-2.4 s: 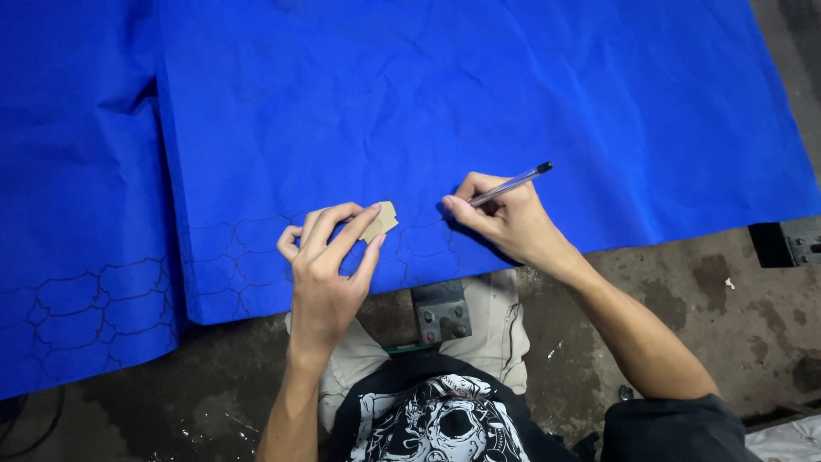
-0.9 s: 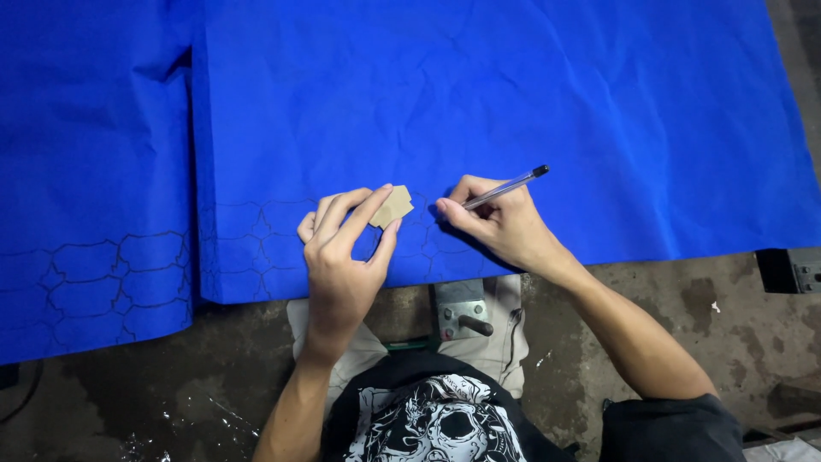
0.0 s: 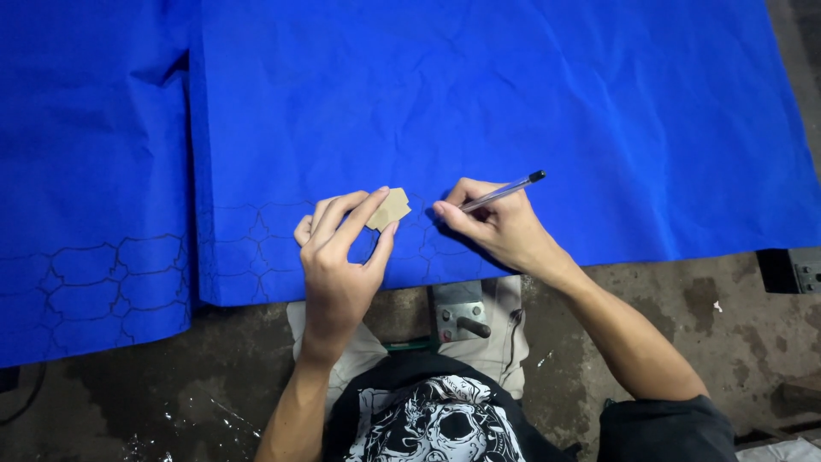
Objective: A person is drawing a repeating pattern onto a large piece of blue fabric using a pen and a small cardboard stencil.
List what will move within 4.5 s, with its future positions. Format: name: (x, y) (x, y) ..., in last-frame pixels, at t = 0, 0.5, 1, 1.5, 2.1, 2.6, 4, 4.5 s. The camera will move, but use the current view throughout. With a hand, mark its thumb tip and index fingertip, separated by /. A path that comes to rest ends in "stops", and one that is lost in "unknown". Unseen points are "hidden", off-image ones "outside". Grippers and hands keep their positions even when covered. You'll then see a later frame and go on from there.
right hand: (432, 204)/(443, 217) (437, 200)/(447, 214) (433, 204)/(441, 216) (436, 199)/(446, 212) (436, 200)/(446, 214) (432, 223)/(446, 235) stops

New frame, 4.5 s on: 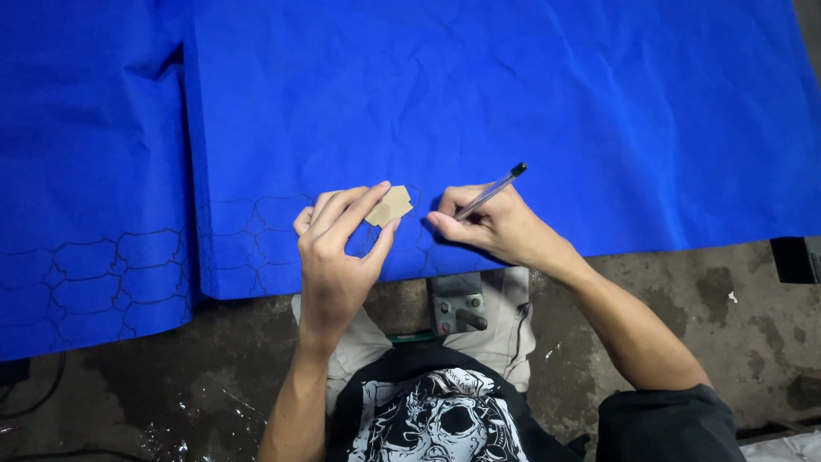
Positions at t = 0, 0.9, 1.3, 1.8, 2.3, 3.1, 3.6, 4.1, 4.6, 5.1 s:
clear ballpoint pen with black cap: (480, 200) (480, 203) (577, 155) (532, 203) (532, 203) (531, 209) (530, 209) (528, 208) (528, 210) (571, 170)
small cardboard stencil: (389, 207) (387, 207) (391, 211) (399, 215) (397, 214) (409, 224) (423, 227) (406, 209) stops
left hand: (396, 218)/(391, 185) (394, 219)/(389, 185) (397, 224)/(395, 188) (402, 230)/(403, 192) (400, 227)/(402, 191) (411, 236)/(413, 233) (419, 241)/(426, 232) (402, 221)/(406, 213) (403, 222)/(406, 214) (405, 225)/(412, 208)
right hand: (429, 218)/(444, 230) (428, 220)/(443, 232) (522, 132)/(516, 161) (472, 212)/(483, 226) (472, 214)/(483, 226) (471, 216)/(483, 228) (468, 216)/(481, 230) (467, 216)/(480, 227) (466, 221)/(479, 232) (521, 156)/(517, 182)

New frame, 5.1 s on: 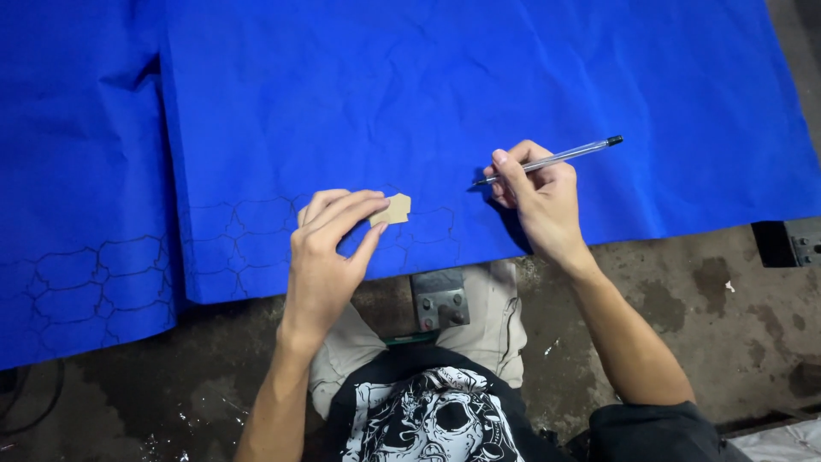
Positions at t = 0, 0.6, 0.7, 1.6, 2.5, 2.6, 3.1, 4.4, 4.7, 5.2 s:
clear ballpoint pen with black cap: (546, 162) (528, 174) (527, 177) (480, 199) (479, 194) (478, 194) (466, 205) (467, 207) (468, 204) (483, 191)
small cardboard stencil: (389, 210) (405, 188) (404, 188) (413, 193) (414, 190) (414, 190) (409, 190) (409, 194) (411, 195) (421, 191)
left hand: (385, 222)/(391, 205) (405, 207)/(408, 165) (404, 205)/(409, 165) (390, 191)/(399, 163) (398, 199)/(400, 156) (398, 198)/(400, 156) (378, 187)/(387, 149) (363, 198)/(399, 162) (368, 205)/(405, 158) (375, 204)/(413, 166)
right hand: (497, 150)/(495, 176) (468, 182)/(472, 200) (474, 179)/(474, 196) (430, 203)/(425, 185) (431, 199)/(426, 184) (431, 200)/(427, 185) (425, 201)/(409, 197) (422, 204)/(412, 201) (419, 205)/(411, 201) (436, 187)/(428, 182)

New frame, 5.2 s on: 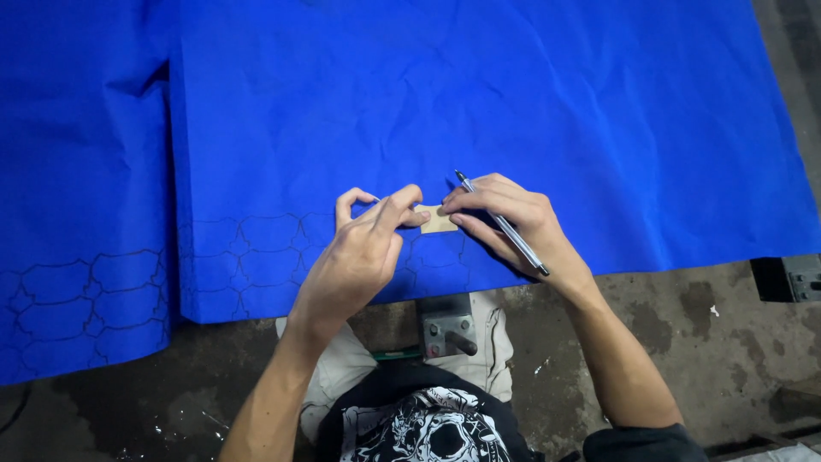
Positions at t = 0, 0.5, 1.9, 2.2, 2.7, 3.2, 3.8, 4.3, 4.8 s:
clear ballpoint pen with black cap: (502, 222) (501, 221) (497, 222) (496, 222) (498, 223) (502, 220) (501, 219) (537, 206) (527, 211)
left hand: (389, 228)/(431, 193) (385, 227)/(423, 198) (362, 219)/(391, 172) (365, 225)/(402, 178) (385, 217)/(420, 179) (419, 208)/(431, 195) (433, 226)/(443, 234) (441, 218)/(436, 234) (443, 222)/(435, 234)
right hand: (453, 215)/(446, 210) (453, 215)/(445, 210) (445, 216)/(440, 211) (444, 217)/(438, 209) (447, 217)/(442, 213) (449, 217)/(449, 214) (449, 216)/(447, 209) (500, 180)/(467, 192) (468, 225)/(479, 218)

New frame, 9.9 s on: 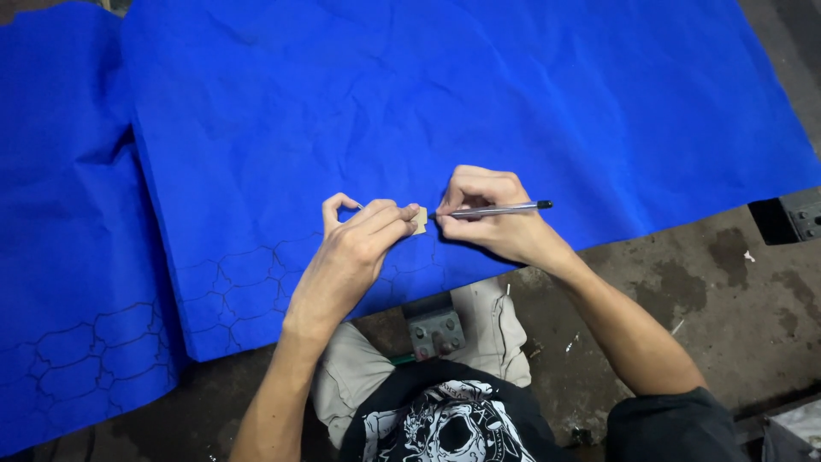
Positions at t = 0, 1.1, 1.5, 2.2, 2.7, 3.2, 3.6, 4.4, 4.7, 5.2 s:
clear ballpoint pen with black cap: (490, 210) (501, 200) (500, 222) (459, 233) (458, 225) (456, 230) stops
small cardboard stencil: (410, 221) (407, 222) (414, 221) (407, 227) (400, 234) stops
left hand: (406, 231)/(412, 240) (398, 217)/(407, 227) (435, 224)/(419, 209) (418, 231)/(421, 219) (404, 235)/(407, 226) stops
right hand: (431, 217)/(446, 219) (443, 210)/(447, 203) (431, 233)/(437, 229) (398, 240)/(409, 240) (403, 240)/(411, 235) (396, 242)/(406, 240) (399, 241)/(408, 240) (395, 240)/(412, 243) (398, 241)/(410, 243) (391, 243)/(415, 245)

